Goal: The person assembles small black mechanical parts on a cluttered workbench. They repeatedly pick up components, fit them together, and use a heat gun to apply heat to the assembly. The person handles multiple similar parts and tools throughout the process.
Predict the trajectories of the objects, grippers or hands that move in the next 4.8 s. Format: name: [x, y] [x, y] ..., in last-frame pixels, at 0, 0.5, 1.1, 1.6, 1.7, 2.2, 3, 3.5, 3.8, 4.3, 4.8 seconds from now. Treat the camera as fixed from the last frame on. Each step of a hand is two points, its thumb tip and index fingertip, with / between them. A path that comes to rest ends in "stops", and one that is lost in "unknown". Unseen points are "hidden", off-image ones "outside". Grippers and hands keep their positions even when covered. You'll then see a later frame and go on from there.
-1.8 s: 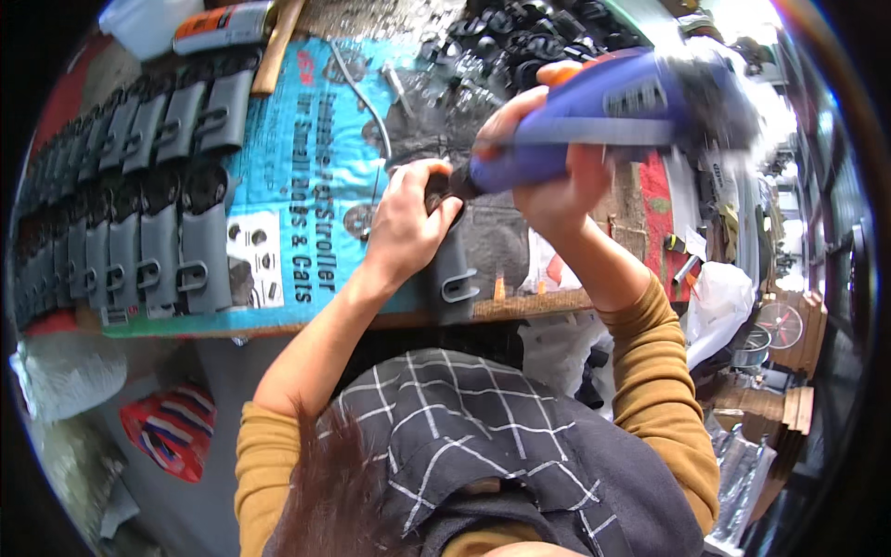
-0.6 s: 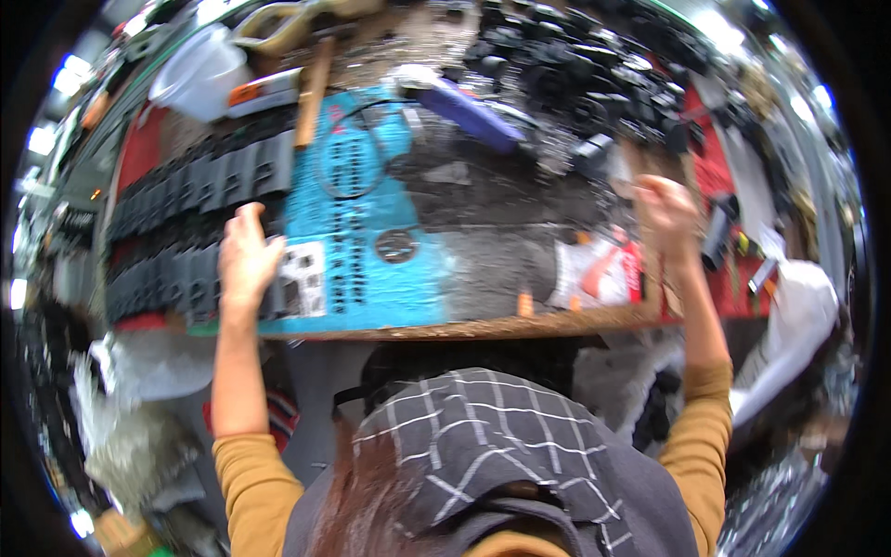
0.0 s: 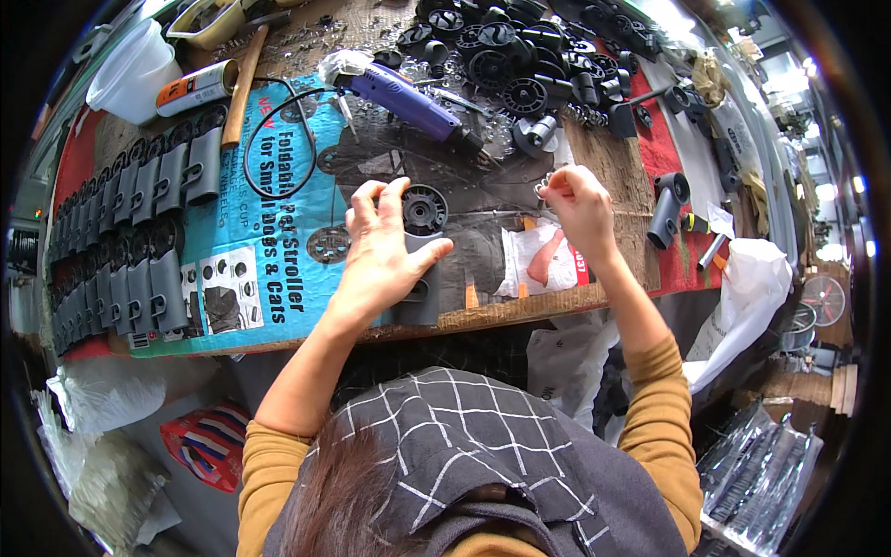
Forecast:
long gray plastic hinge housing: [422, 253] [432, 265] [431, 264] [434, 263] [436, 263] [438, 284] [436, 267] [439, 268] [443, 284] [409, 277] [382, 278]
round dark plastic hinge cap: [536, 135] [536, 135] [536, 135] [536, 135] [533, 137] [489, 211] [433, 213] [440, 213] [464, 236] [411, 256] [371, 217]
small metal coil spring: [543, 188] [431, 215] [437, 222] [437, 213] [437, 213] hidden hidden hidden hidden hidden hidden
left hand: [442, 249]/[400, 183] [445, 253]/[401, 190] [443, 260]/[416, 202] [443, 262]/[416, 204] [443, 263]/[415, 203] [480, 240]/[463, 187] [429, 253]/[410, 201] [453, 216]/[420, 224] [467, 237]/[457, 217] [433, 270]/[400, 234] [390, 215]/[376, 191]
right hand: [538, 191]/[545, 183] [429, 224]/[431, 205] [443, 229]/[452, 208] [465, 204]/[482, 164] [509, 154]/[542, 129] [512, 241]/[517, 192] [447, 227]/[433, 195] [445, 234]/[443, 200] [453, 276]/[451, 221] [424, 297]/[432, 261] [398, 256]/[394, 239]

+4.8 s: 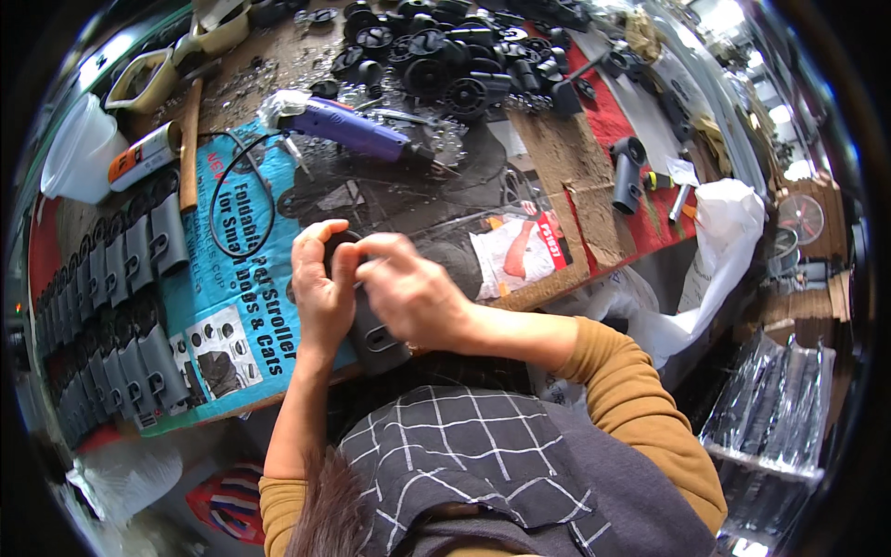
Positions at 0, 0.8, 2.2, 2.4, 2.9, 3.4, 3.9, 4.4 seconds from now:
purple electric screwdriver: [348, 130] [348, 130] [348, 130] [348, 130] [348, 130] [348, 130] [338, 116] [468, 93]
long gray plastic hinge housing: [365, 309] [372, 301] [372, 320] [374, 319] [395, 290] [402, 293] stops
left hand: [359, 247]/[340, 225] [388, 256]/[353, 223] [384, 273]/[337, 236] [382, 272]/[337, 236] [410, 243]/[365, 215] [412, 251]/[396, 233] [413, 245]/[402, 238] [414, 242]/[404, 234]
right hand: [375, 285]/[368, 270] [346, 159]/[346, 153] [359, 250]/[362, 244] [354, 266]/[358, 262] [549, 209]/[556, 211] [428, 229]/[435, 228] [365, 148]/[362, 102] [430, 106]/[469, 72]

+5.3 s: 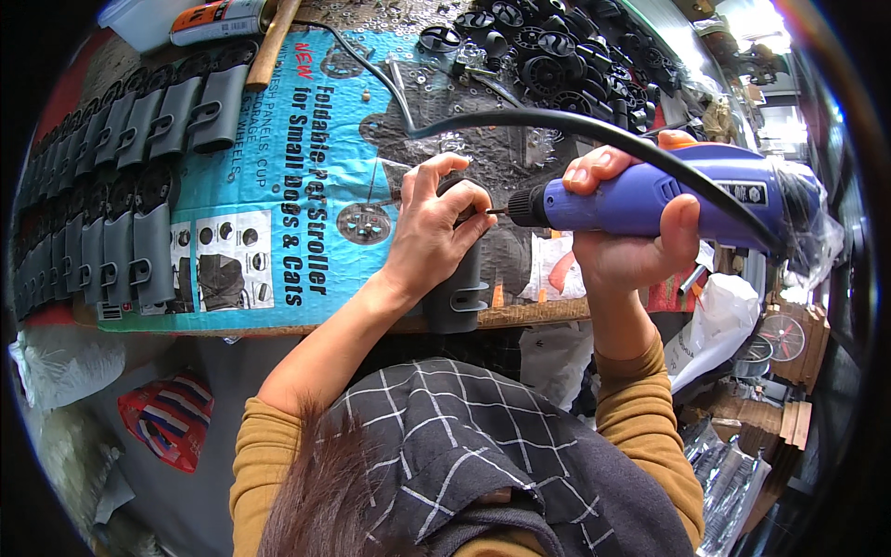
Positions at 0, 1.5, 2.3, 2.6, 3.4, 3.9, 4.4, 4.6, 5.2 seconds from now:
purple electric screwdriver: [668, 198] [638, 108] [526, 106] stops
long gray plastic hinge housing: [455, 265] [458, 260] [593, 283] [655, 236] [670, 236] stops
long gray plastic hinge housing: [220, 99] [220, 99] [220, 99] [220, 99] [245, 109] [430, 256] stops
round dark plastic hinge cap: hidden hidden [601, 230] [661, 218] [674, 212] stops
tangled metal coil springs: hidden hidden [449, 147] [443, 150] [449, 146] [458, 168] [469, 155] stops
left hand: [490, 222]/[482, 207] [477, 206]/[470, 173] [423, 216]/[413, 171] [420, 179]/[431, 170] [270, 131]/[241, 81] [464, 183]/[470, 144] [468, 159]/[465, 136] [477, 162]/[474, 129] [469, 141]/[466, 129]
right hand: [697, 214]/[659, 120] [604, 98]/[607, 80] [592, 287]/[578, 222] [644, 232]/[679, 221] [447, 173]/[464, 142] [475, 172]/[464, 156] [481, 164]/[478, 144] [487, 153]/[480, 145] [486, 153]/[485, 153]

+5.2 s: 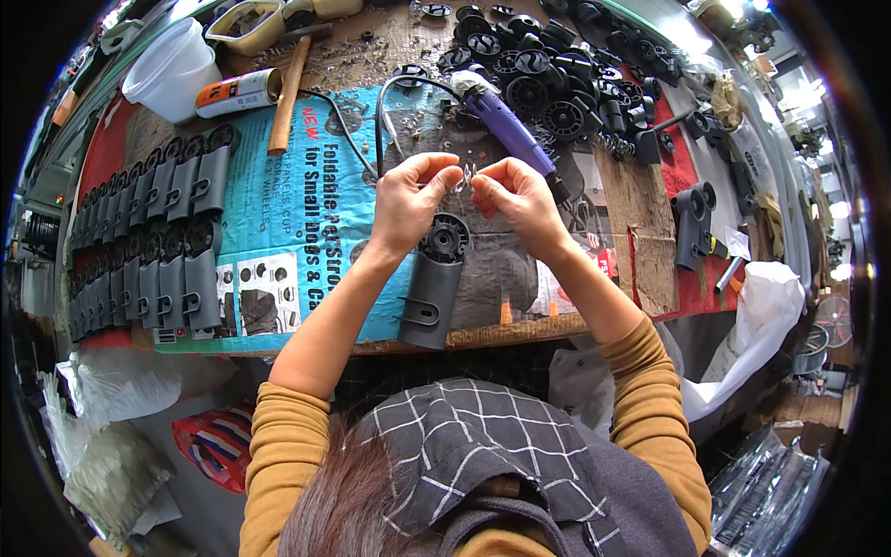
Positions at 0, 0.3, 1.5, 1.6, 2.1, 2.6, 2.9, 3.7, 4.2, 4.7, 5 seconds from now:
long gray plastic hinge housing: [434, 280] [434, 280] [434, 280] [434, 280] [434, 280] [434, 280] [465, 279] [472, 280] [473, 289] [473, 289] [472, 277]
round dark plastic hinge cap: hidden hidden hidden hidden hidden hidden hidden hidden [566, 150] [529, 232] [545, 243]
small metal coil spring: [468, 181] [469, 179] [463, 165] [466, 165] [479, 166] [494, 182] [504, 223] [474, 233] stops
tangled metal coil springs: [458, 182] [453, 178] [451, 163] [450, 158] [463, 165] [446, 158] hidden hidden hidden hidden hidden
left hand: [457, 172]/[455, 163] [447, 161]/[449, 154] [437, 131]/[443, 152] [428, 131]/[434, 150] [469, 174]/[462, 153] [448, 187]/[426, 149] [471, 275]/[433, 212] [478, 280]/[441, 218] [489, 244]/[456, 195] [506, 257]/[492, 218] [475, 270]/[442, 207]
right hand: [475, 181]/[477, 181] [474, 184]/[481, 169] [466, 167]/[472, 171] [477, 155]/[482, 162] [493, 149]/[492, 169] [513, 176]/[514, 181] [511, 235]/[515, 225] [512, 199]/[523, 170] [590, 162]/[563, 144] [531, 263]/[545, 222] [550, 253]/[559, 231]

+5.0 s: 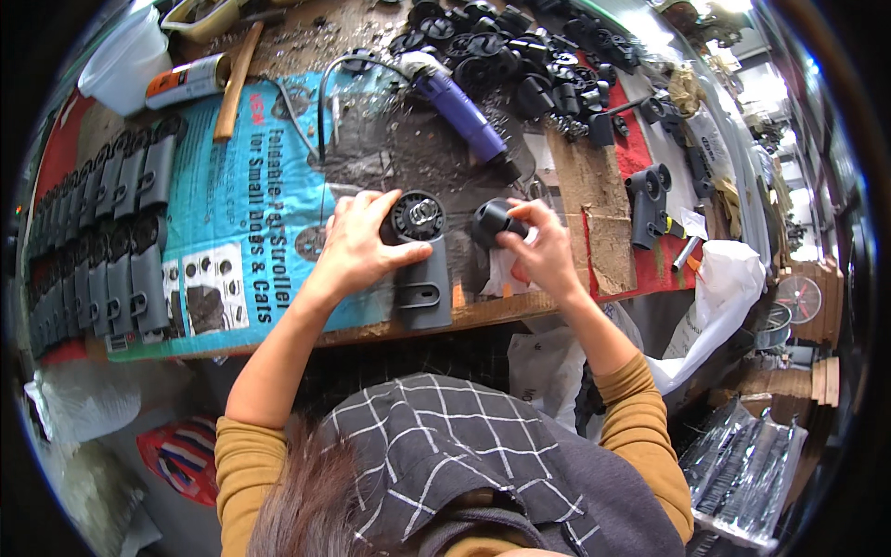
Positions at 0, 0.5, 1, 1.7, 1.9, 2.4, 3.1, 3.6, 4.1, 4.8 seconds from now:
long gray plastic hinge housing: [422, 262] [428, 267] [434, 266] [433, 269] [432, 266] [433, 273] [432, 272] [414, 260] [376, 262] [381, 266]
round dark plastic hinge cap: [497, 224] [424, 212] [441, 198] [428, 207] [444, 198] [423, 213] [452, 228] [414, 236] hidden hidden
left hand: [424, 253]/[390, 190] [428, 256]/[401, 196] [429, 258]/[402, 192] [421, 234]/[402, 201] [416, 253]/[395, 190] [417, 237]/[402, 209] [451, 213]/[442, 211] [443, 266]/[391, 226] [381, 209]/[359, 180] [396, 224]/[359, 183]
right hand: [503, 234]/[511, 212] [434, 221]/[428, 188] [451, 200]/[444, 178] [438, 225]/[429, 192] [452, 213]/[445, 178] [436, 230]/[427, 200] [445, 256]/[447, 203] [417, 288]/[429, 247] [385, 214]/[377, 200] [374, 136]/[381, 132]

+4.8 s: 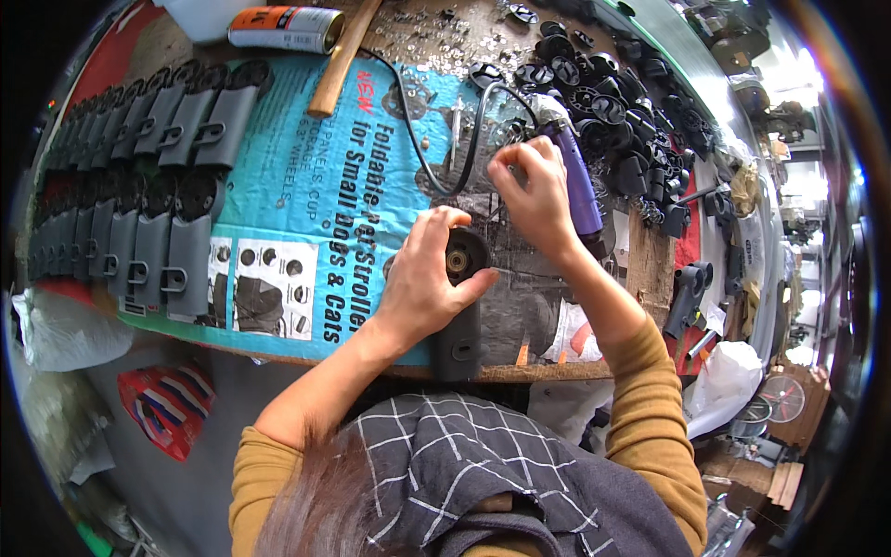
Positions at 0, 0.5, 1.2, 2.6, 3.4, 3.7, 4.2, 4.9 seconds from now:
purple electric screwdriver: [575, 178] [575, 178] [575, 178] [642, 192] [672, 280] [677, 289] [654, 315] [623, 320]
left hand: [494, 277]/[468, 222] [490, 275]/[462, 222] [493, 279]/[462, 227] [488, 265]/[479, 258] [490, 267]/[483, 258] [488, 266]/[480, 259] [494, 267]/[482, 250] [478, 256]/[479, 216]
right hand: [488, 171]/[495, 169] [475, 245]/[481, 241] [505, 124]/[509, 122] [600, 186]/[639, 164] [711, 297]/[663, 195] [703, 306]/[680, 202] [652, 337]/[643, 198] [602, 340]/[593, 192]

